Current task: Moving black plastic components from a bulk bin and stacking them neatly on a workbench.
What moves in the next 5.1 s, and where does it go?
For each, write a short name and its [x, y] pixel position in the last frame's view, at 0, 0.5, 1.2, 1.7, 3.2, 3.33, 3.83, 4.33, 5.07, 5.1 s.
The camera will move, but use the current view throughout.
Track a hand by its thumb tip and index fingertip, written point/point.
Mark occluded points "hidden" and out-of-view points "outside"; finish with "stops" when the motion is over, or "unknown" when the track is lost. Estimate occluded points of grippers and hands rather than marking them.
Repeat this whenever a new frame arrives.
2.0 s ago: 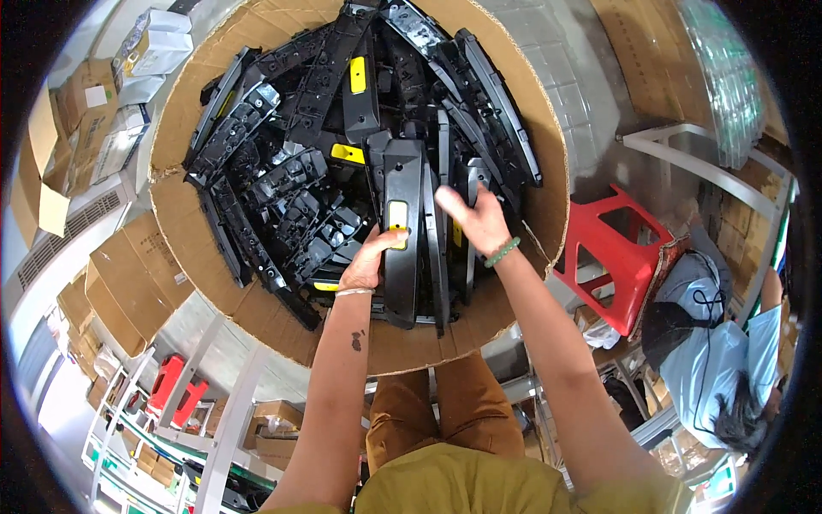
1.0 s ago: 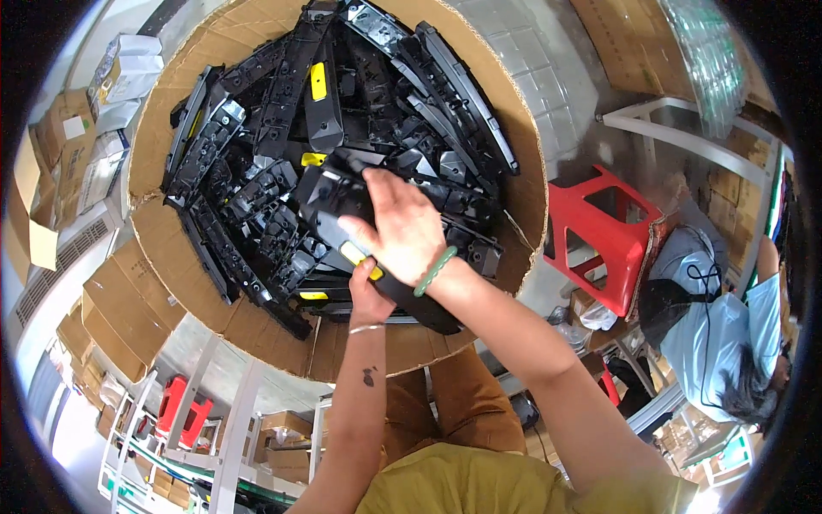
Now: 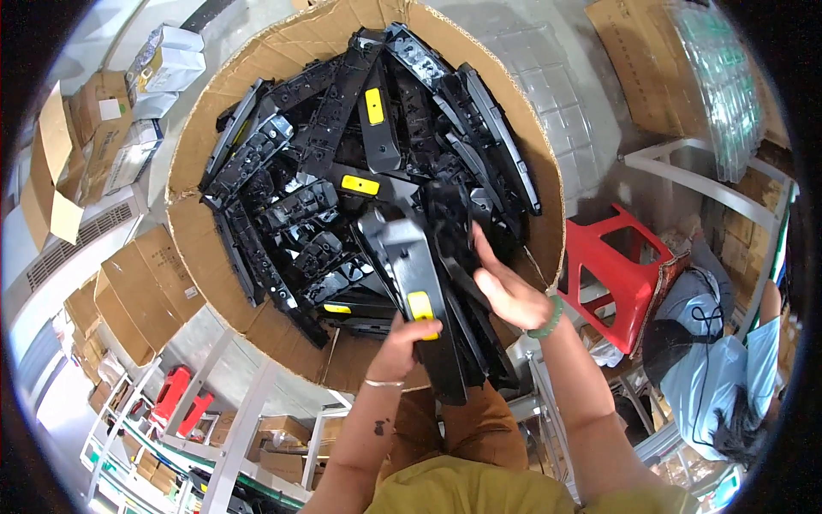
bunch of black plastic parts with yellow labels: [434, 285] [338, 100] [338, 196] outside [215, 459] [216, 455] [229, 502] outside hidden hidden
small bunch of black plastic panels: [498, 135] [498, 135] [498, 135] [498, 135] [498, 135] [498, 135] [498, 135] [498, 135] [471, 108] [468, 108]
left hand: [430, 319]/[429, 294] [327, 93]/[330, 102] [340, 205]/[357, 188] outside outside outside outside outside [256, 176]/[225, 114] [256, 176]/[227, 110]
right hand: [465, 266]/[476, 220] [381, 61]/[391, 79] [360, 176]/[368, 143] outside/[312, 483] [199, 461]/[175, 447] [206, 454]/[181, 441] [241, 488]/[218, 475] [343, 461]/[324, 451] [473, 172]/[498, 116] [473, 175]/[497, 114]

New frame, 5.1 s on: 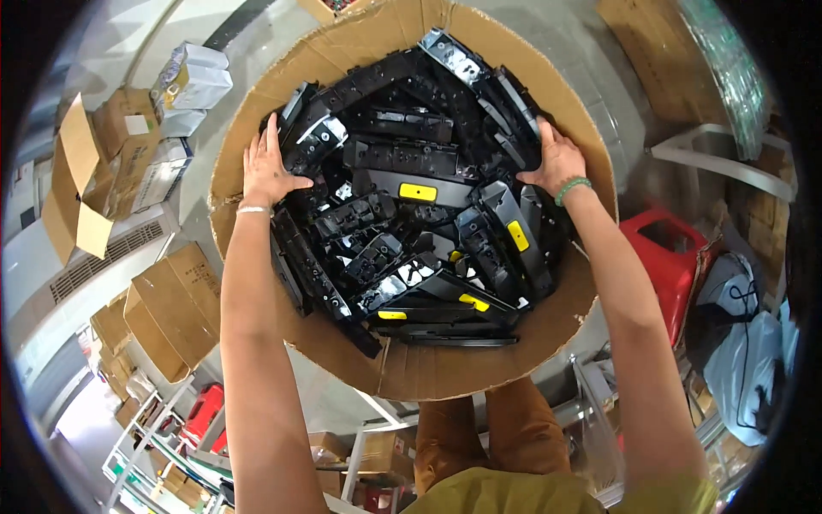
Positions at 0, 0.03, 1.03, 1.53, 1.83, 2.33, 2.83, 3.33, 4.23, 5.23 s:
bunch of long black plastic parts: [303, 139] [302, 139] [314, 162] [217, 221] [275, 297] [324, 266] [349, 305] [331, 289] [290, 236] [341, 477]
small bunch of black plastic panels: [519, 109] [516, 109] [527, 136] [493, 172] [376, 184] [367, 175] hidden hidden hidden hidden
left hand: [306, 180]/[273, 116] [306, 179]/[276, 112] [321, 193]/[296, 150] [260, 236]/[236, 219] [305, 311]/[287, 286] [348, 283]/[341, 256] [349, 339]/[350, 301] [341, 310]/[330, 289] [272, 230]/[288, 230] [313, 483]/[338, 454]
right hand: [522, 173]/[542, 117] [523, 176]/[541, 116] [550, 188]/[557, 144] [524, 272]/[519, 193] [424, 261]/[407, 185] [365, 217]/[395, 172] [367, 291]/[373, 279] [341, 289]/[356, 274] [277, 208]/[283, 212] [344, 508]/[324, 468]

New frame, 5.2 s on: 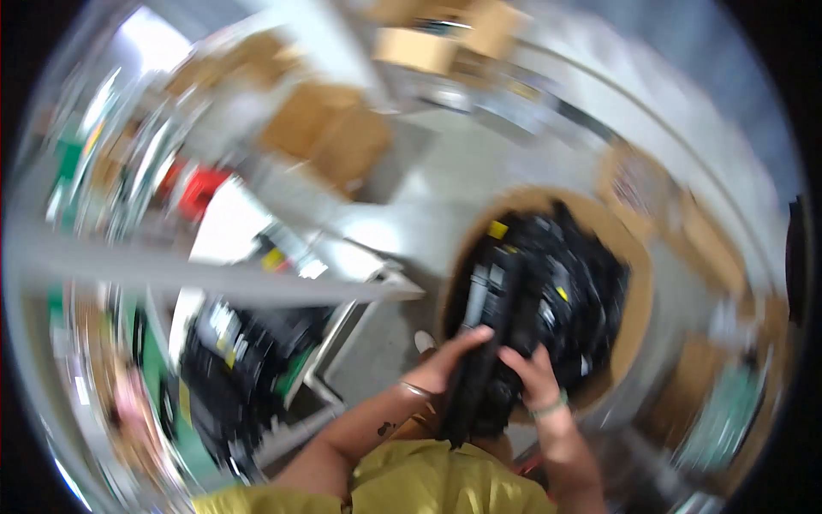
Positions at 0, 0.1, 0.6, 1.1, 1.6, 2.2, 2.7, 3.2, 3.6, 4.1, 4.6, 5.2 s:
bunch of long black plastic parts: [495, 341] [476, 392] [215, 434] [219, 428] [234, 424] [212, 450] outside hidden hidden hidden hidden hidden
bunch of black plastic parts with yellow labels: hidden hidden hidden hidden hidden hidden hidden [562, 372] [569, 359] [561, 347] [565, 345] [531, 312]
left hand: [482, 326]/[500, 330] [458, 365]/[477, 355] [168, 452]/[182, 439] [185, 432]/[199, 428] [210, 423]/[207, 425] [193, 458]/[187, 453] outside [562, 370]/[561, 354] [547, 362]/[528, 334] [548, 357]/[528, 330] [559, 349]/[559, 341] [511, 320]/[522, 314]
right hand: [501, 352]/[500, 327] [479, 392]/[477, 360] [180, 460]/[184, 448] [193, 428]/[204, 426] [213, 425]/[201, 411] [313, 446]/[307, 437] [464, 425]/[463, 418] [549, 369]/[563, 382] [574, 365]/[593, 362] [569, 350]/[598, 329] [566, 355]/[590, 330] [536, 320]/[555, 298]

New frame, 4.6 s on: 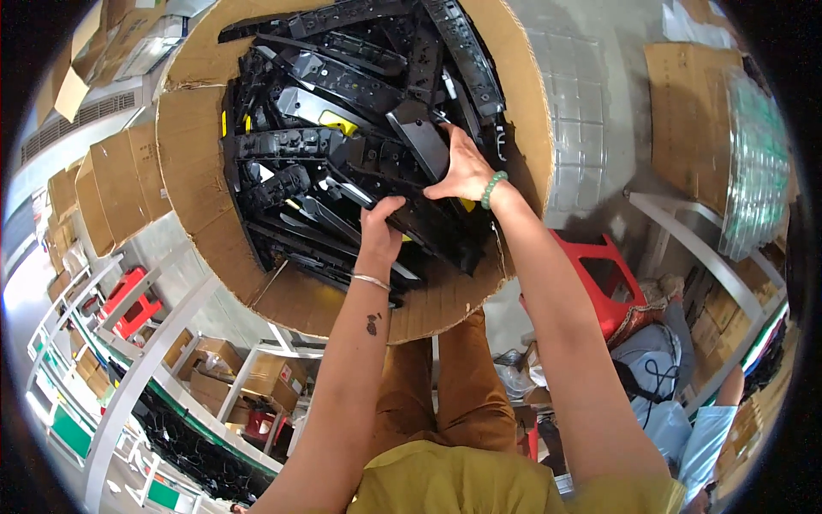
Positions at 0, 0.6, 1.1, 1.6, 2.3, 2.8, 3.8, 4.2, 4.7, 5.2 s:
bunch of black plastic parts with yellow labels: [411, 180] [281, 209] [302, 215] [288, 213] [285, 156] [275, 163] [384, 146] [397, 140] [321, 134] [292, 136]
left hand: [396, 199]/[395, 182] [268, 241]/[277, 219] [266, 218]/[272, 208] [260, 221]/[270, 205] [246, 148]/[261, 141] [237, 159]/[250, 146] [375, 152]/[390, 144] [388, 171]/[367, 136] [282, 149]/[277, 133] [263, 129]/[279, 124]
right hand: [428, 190]/[446, 123] [287, 217]/[301, 154] [287, 202]/[296, 158] [283, 212]/[290, 168] [269, 139]/[292, 99] [249, 146]/[281, 99] [387, 136]/[388, 114] [412, 141]/[401, 104] [322, 127]/[328, 116] [300, 123]/[312, 111]

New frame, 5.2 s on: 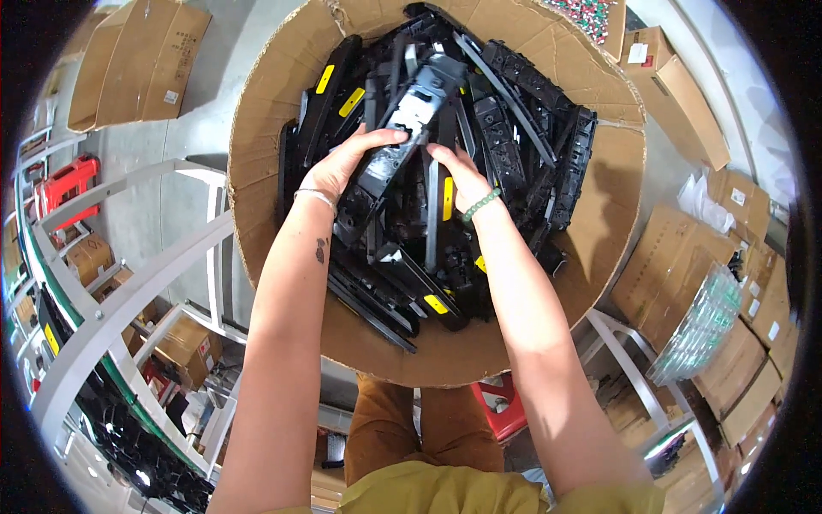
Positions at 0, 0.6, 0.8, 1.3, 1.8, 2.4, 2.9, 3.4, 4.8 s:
bunch of black plastic parts with yellow labels: [408, 154] [435, 190] [419, 272] [287, 469] [102, 450] [114, 407] [121, 405] [125, 403] [120, 421]
left hand: [399, 133]/[398, 131] [380, 186]/[401, 194] [369, 307]/[402, 303] outside/[271, 500] [100, 491]/[94, 480] [104, 443]/[104, 433] [87, 430]/[94, 437] [123, 446]/[107, 438] [126, 448]/[116, 444]
right hand: [430, 150]/[429, 138] [450, 203]/[456, 161] [452, 302]/[468, 220] outside/[230, 490] unknown

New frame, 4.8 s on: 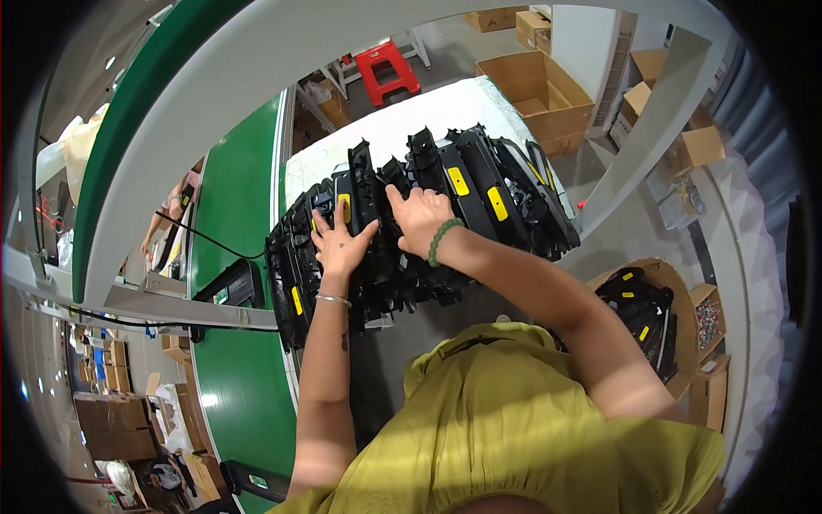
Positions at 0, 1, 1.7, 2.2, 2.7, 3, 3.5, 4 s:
bunch of black plastic parts with yellow labels: [401, 218] [424, 214] stops
bunch of black plastic parts with yellow labels: hidden hidden [561, 357] [574, 355] [564, 351] [576, 343] [575, 347] [572, 352]
left hand: [374, 226]/[339, 203] [335, 217]/[325, 196] [562, 359]/[548, 363] [556, 373]/[534, 359] [546, 370]/[520, 359] [567, 364]/[543, 356] [571, 358]/[546, 345] [567, 351]/[552, 342]
right hand: [407, 240]/[401, 200] [493, 330]/[501, 310] [564, 389]/[583, 380] [591, 383]/[598, 377] [572, 336]/[584, 320] [586, 347]/[601, 334] [579, 348]/[588, 346] [577, 355]/[583, 349]

